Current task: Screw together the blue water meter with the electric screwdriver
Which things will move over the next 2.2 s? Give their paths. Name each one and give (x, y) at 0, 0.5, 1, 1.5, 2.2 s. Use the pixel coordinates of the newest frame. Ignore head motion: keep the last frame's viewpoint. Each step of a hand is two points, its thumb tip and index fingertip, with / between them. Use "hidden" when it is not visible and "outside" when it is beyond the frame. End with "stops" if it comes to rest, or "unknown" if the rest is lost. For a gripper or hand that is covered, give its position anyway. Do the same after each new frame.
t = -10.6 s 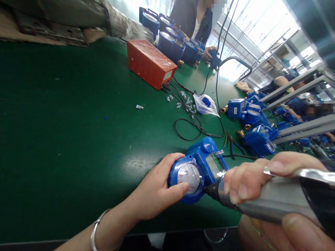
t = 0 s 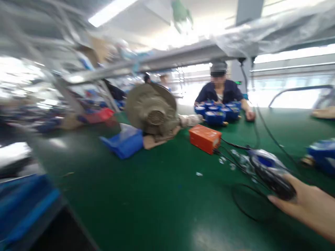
blue water meter: hidden hidden outside (271, 235) hidden
black and silver electric screwdriver: (277, 184) (260, 182) (246, 181) stops

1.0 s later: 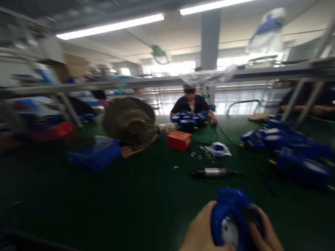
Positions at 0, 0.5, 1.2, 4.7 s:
blue water meter: (236, 220) (218, 185) hidden (217, 194)
left hand: outside/(229, 218) (207, 195)/(221, 198) unknown
right hand: (244, 214)/(241, 199) (263, 203)/(260, 188) (251, 249)/(242, 243) (273, 172)/(270, 168)

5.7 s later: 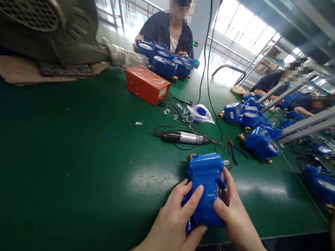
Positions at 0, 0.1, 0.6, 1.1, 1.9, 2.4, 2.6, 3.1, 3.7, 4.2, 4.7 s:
blue water meter: (206, 190) (205, 190) (205, 195) (210, 197) (210, 195) (215, 196) (214, 191) (212, 186) (222, 190) (227, 193) (224, 198)
left hand: (195, 226)/(203, 191) (194, 228)/(201, 190) (199, 234)/(199, 191) (197, 226)/(199, 191) (193, 227)/(203, 194) (207, 223)/(206, 193) (212, 216)/(212, 188) (219, 210)/(217, 187) (220, 215)/(232, 185) (222, 224)/(244, 221) (225, 224)/(240, 225)
right hand: (215, 200)/(223, 170) (213, 199)/(222, 170) (222, 201)/(222, 171) (232, 202)/(224, 177) (231, 201)/(224, 176) (236, 205)/(226, 180) (233, 200)/(223, 179) (229, 198)/(223, 187) (237, 203)/(240, 186) (244, 216)/(229, 186) (238, 239)/(230, 211)

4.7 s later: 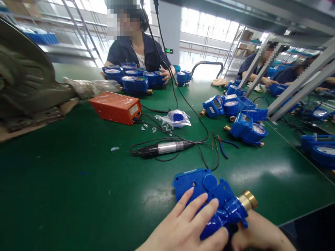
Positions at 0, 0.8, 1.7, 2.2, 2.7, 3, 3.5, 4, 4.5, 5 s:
blue water meter: (210, 206) (204, 208) (207, 206) (202, 208) (197, 208) stops
black and silver electric screwdriver: (164, 148) (158, 151) (282, 173) (238, 188) (214, 187) (211, 187) (205, 190) (212, 188) (209, 185) (206, 198)
left hand: (208, 240)/(222, 237) (202, 249)/(214, 232) (193, 185)/(180, 172) (189, 192)/(184, 176) (187, 195)/(184, 177) (187, 197)/(184, 177) stops
right hand: (234, 248)/(221, 217) (162, 160)/(160, 148) outside (241, 208)/(248, 158) (205, 197)/(213, 163) (203, 199)/(211, 165) (200, 211)/(206, 174) (209, 200)/(211, 168) (204, 200)/(208, 159) (202, 214)/(211, 178)

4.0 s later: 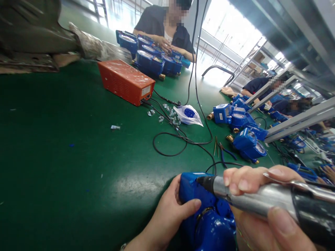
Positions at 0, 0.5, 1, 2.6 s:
black and silver electric screwdriver: (276, 201) (273, 197) (275, 212) (260, 215)
right hand: (278, 214)/(281, 179) (271, 213)/(276, 170) (277, 230)/(283, 191) (266, 233)/(273, 188)

